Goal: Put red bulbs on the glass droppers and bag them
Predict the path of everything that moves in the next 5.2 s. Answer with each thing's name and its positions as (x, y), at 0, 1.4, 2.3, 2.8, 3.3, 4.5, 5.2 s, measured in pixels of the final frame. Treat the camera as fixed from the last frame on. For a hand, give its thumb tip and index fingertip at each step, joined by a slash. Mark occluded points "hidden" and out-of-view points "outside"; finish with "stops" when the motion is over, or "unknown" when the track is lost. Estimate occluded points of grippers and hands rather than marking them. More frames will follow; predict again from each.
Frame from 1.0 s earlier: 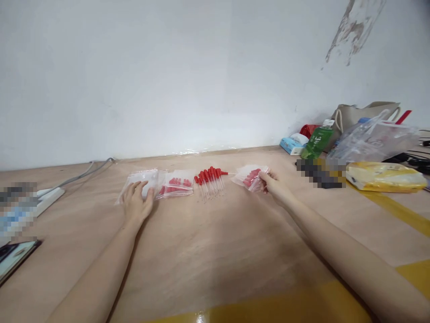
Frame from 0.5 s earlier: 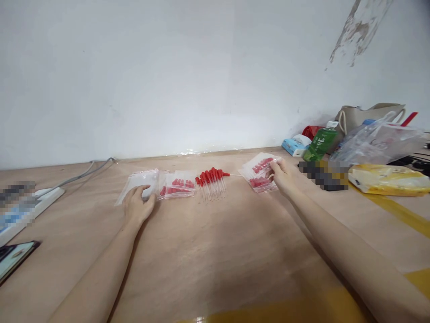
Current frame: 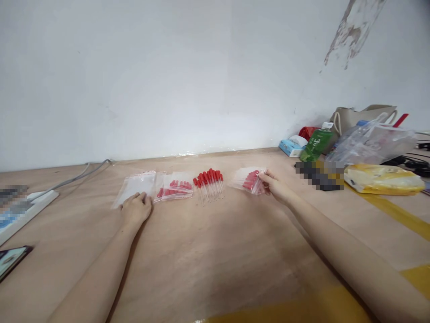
clear zip bag: (136, 188) (225, 224) (233, 229) (233, 230) (234, 226) stops
glass dropper with red bulb: hidden (239, 184) (248, 221) (240, 225) (238, 227) stops
left hand: (149, 197)/(148, 195) (214, 245)/(224, 228) (220, 248)/(225, 220) (220, 246)/(225, 219) (217, 241)/(224, 226) stops
right hand: (258, 174)/(259, 178) (238, 182)/(238, 171) (257, 220)/(260, 215) (251, 227)/(253, 221) (252, 224)/(244, 212) unknown

